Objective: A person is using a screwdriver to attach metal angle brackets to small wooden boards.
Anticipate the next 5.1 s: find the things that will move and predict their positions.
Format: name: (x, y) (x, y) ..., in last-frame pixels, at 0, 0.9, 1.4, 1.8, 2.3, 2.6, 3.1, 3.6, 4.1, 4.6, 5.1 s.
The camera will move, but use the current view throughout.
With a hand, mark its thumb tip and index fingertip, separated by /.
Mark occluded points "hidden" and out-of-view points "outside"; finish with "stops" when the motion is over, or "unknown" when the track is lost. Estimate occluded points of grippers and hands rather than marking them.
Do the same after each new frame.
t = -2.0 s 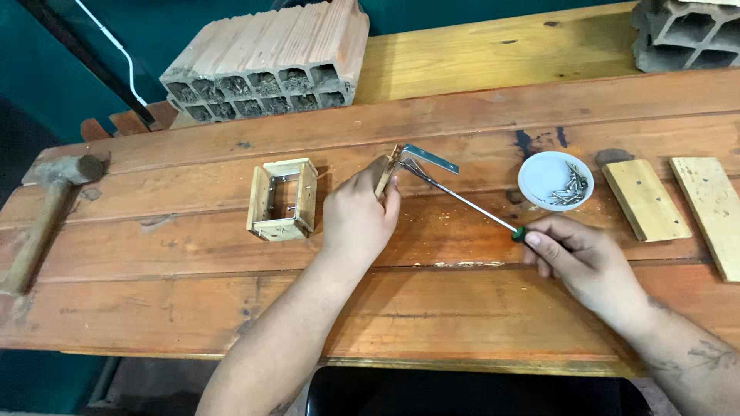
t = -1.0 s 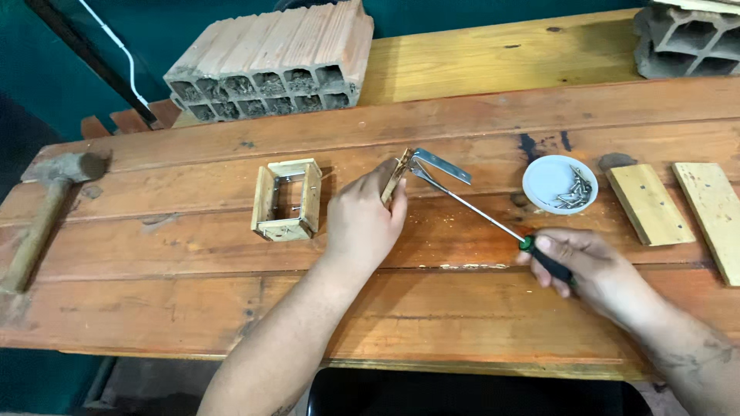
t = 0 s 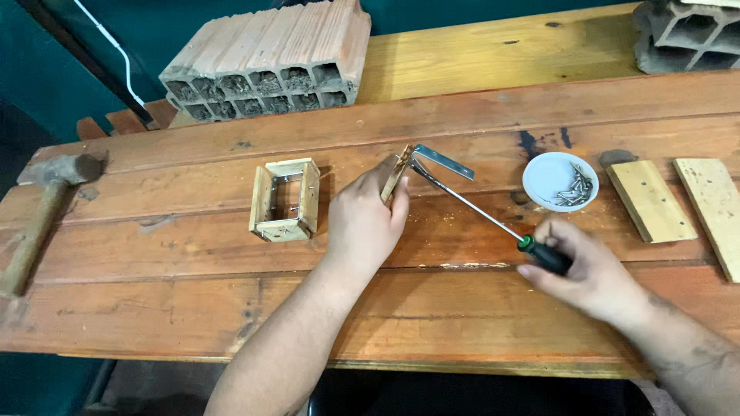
small wooden board with metal angle bracket: (395, 176) (396, 176) (396, 176) (396, 176) (397, 176) (398, 178) (394, 181) (389, 210) (386, 183) (392, 181) (386, 181)
screwdriver with black and green handle: (502, 228) (506, 217) (506, 221) (506, 221) (506, 223) (505, 224) (504, 228) (513, 216) (517, 218) (512, 228) (501, 221)
left hand: (400, 182)/(396, 159) (398, 181)/(395, 158) (398, 182)/(395, 160) (398, 183)/(395, 160) (398, 184)/(396, 160) (399, 186)/(397, 163) (404, 186)/(400, 171) (398, 183)/(414, 195) (399, 190)/(404, 191) (395, 188)/(396, 171) (394, 186)/(390, 186)
right hand: (521, 270)/(546, 259) (540, 243)/(531, 233) (537, 245)/(528, 243) (530, 250)/(534, 237) (536, 245)/(530, 240) (528, 257)/(541, 241) (522, 265)/(529, 235) (550, 244)/(554, 213) (553, 243)/(548, 230) (547, 252)/(541, 232) (532, 261)/(532, 238)

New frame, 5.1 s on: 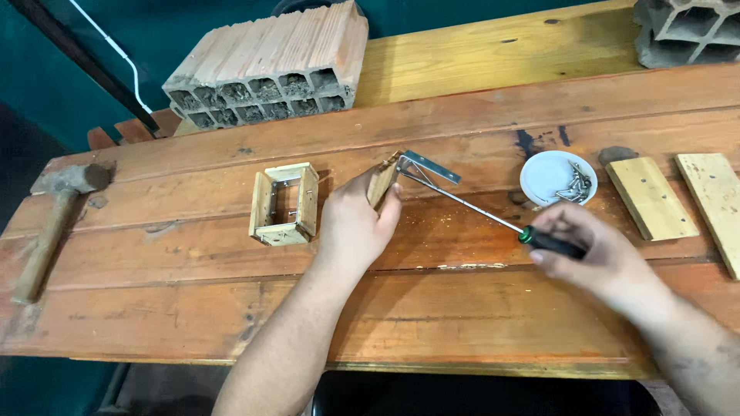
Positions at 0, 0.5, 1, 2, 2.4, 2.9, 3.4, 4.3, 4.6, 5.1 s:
small wooden board with metal angle bracket: (384, 184) (381, 206) (379, 219) (386, 188) (390, 185) (390, 182) (389, 184) (389, 213) (391, 213) (402, 223)
screwdriver with black and green handle: (501, 221) (510, 217) (516, 222) (512, 223) (513, 224) (506, 226) (508, 227) (511, 218) (512, 216) (518, 218)
left hand: (391, 188)/(388, 188) (395, 187)/(402, 183) (400, 194)/(412, 193) (393, 197)/(382, 208) (399, 196)/(383, 207) (394, 191)/(388, 192) (394, 193)/(391, 194) (400, 193)/(416, 175) (403, 195)/(419, 177) (406, 186)/(431, 186)
right hand: (533, 261)/(533, 238) (550, 248)/(540, 230) (546, 245)/(549, 229) (550, 247)/(537, 232) (543, 244)/(540, 229) (531, 254)/(528, 234) (535, 253)/(532, 229) (531, 251)/(510, 222) (523, 255)/(509, 219) (575, 202)/(569, 196)

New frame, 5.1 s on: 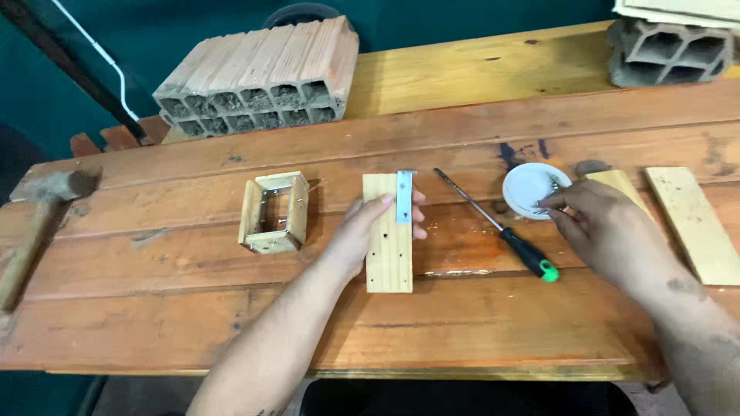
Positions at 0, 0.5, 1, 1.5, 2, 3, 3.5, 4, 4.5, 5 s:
small wooden board with metal angle bracket: (388, 231) (427, 242) (435, 242) (439, 244) (438, 244) (443, 222) (452, 221) (452, 224) (384, 198) (354, 176)
screwdriver with black and green handle: (499, 228) (499, 228) (499, 228) (499, 228) (499, 228) (499, 228) (499, 228) (499, 228) (493, 220) (481, 195)
small metal screw: hidden hidden (500, 207) (458, 224) (453, 225) (458, 226) (465, 223) (434, 205) (405, 188) (370, 164)
left hand: (392, 196)/(416, 196) (429, 197)/(457, 207) (445, 222)/(464, 204) (458, 212)/(457, 207) (461, 213)/(464, 209) (448, 227)/(463, 212) (451, 239)/(466, 190) (452, 241)/(469, 205) (370, 180)/(408, 174) (320, 158)/(367, 143)
right hand: (551, 212)/(545, 206) (540, 203)/(534, 201) (495, 223)/(493, 198) (460, 225)/(456, 219) (461, 226)/(454, 225) (461, 232)/(464, 223) (457, 231)/(462, 220) (458, 225)/(461, 228) (490, 242)/(516, 216) (507, 223)/(506, 187)

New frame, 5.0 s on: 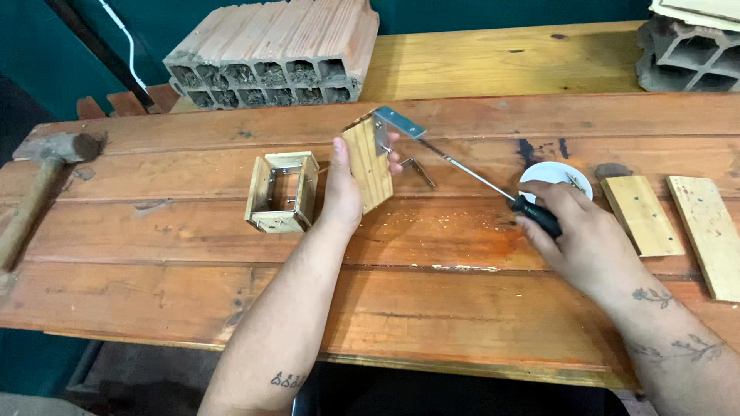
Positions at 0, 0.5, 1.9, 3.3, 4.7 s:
small wooden board with metal angle bracket: (369, 162) (368, 163) (379, 152) (373, 171) (386, 154)
screwdriver with black and green handle: (499, 192) (477, 202) (472, 210) (479, 205) (492, 211)
left hand: (336, 140)/(385, 129) (342, 132)/(389, 141) (361, 141)/(394, 154) (358, 137)/(398, 150) (375, 147)/(395, 151)
right hand: (524, 223)/(527, 186) (513, 231)/(497, 204) (499, 237)/(487, 216) (506, 230)/(500, 205) (508, 239)/(507, 217)

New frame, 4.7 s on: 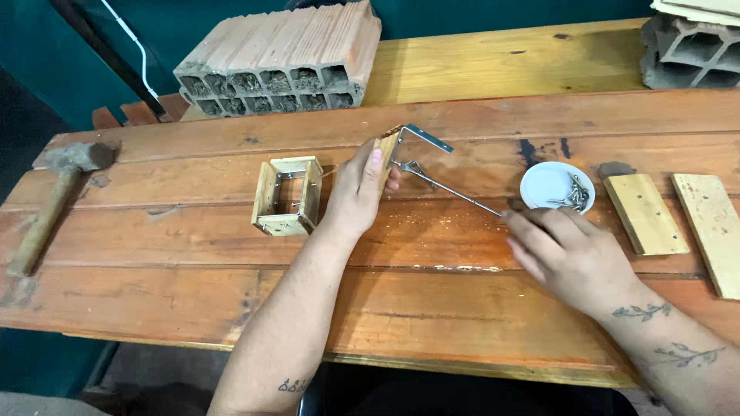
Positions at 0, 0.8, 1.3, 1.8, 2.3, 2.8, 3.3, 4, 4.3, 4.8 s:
small wooden board with metal angle bracket: (387, 156) (395, 152) (392, 150) (381, 178) (371, 177) (372, 177) (374, 175) (387, 158) (392, 154) (399, 149)
screwdriver with black and green handle: (486, 208) (491, 221) (501, 221) (494, 214) (518, 194) (499, 210) (495, 209) (481, 213) (483, 213) (489, 222)
left hand: (375, 149)/(396, 153) (385, 157)/(399, 182) (381, 158)/(400, 173) (365, 138)/(412, 157) (348, 129)/(406, 156) (355, 137)/(407, 152) (363, 144)/(400, 148) (374, 148)/(401, 161) (380, 147)/(405, 158) (390, 147)/(407, 172)
right hand: (509, 237)/(508, 216) (513, 247)/(501, 228) (530, 233)/(522, 224) (522, 243)/(518, 213) (551, 223)/(538, 192) (538, 231)/(528, 213) (531, 231)/(523, 212) (520, 243)/(495, 223) (516, 241)/(497, 221) (513, 245)/(493, 223)

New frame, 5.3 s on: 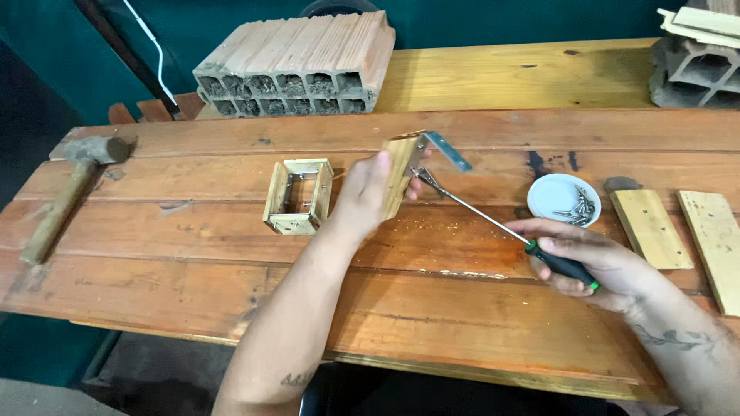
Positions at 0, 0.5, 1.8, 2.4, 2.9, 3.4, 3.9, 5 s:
small wooden board with metal angle bracket: (399, 172) (390, 186) (391, 191) (391, 189) (389, 185) (391, 171) (394, 166) (398, 163)
screwdriver with black and green handle: (511, 232) (504, 215) (506, 222) (506, 220) (500, 224) stops
left hand: (388, 152)/(421, 150) (380, 148)/(422, 160) (397, 160)/(426, 170) (389, 155)/(422, 172) (390, 154)/(418, 168) (391, 154)/(415, 170) (394, 153)/(415, 175) (414, 170)/(402, 191)
right hand: (545, 244)/(510, 228) (535, 246)/(521, 220) (539, 245)/(534, 228) (541, 244)/(536, 225) (530, 245)/(525, 230) (522, 253)/(513, 238) (526, 250)/(520, 230) (520, 246)/(514, 236)

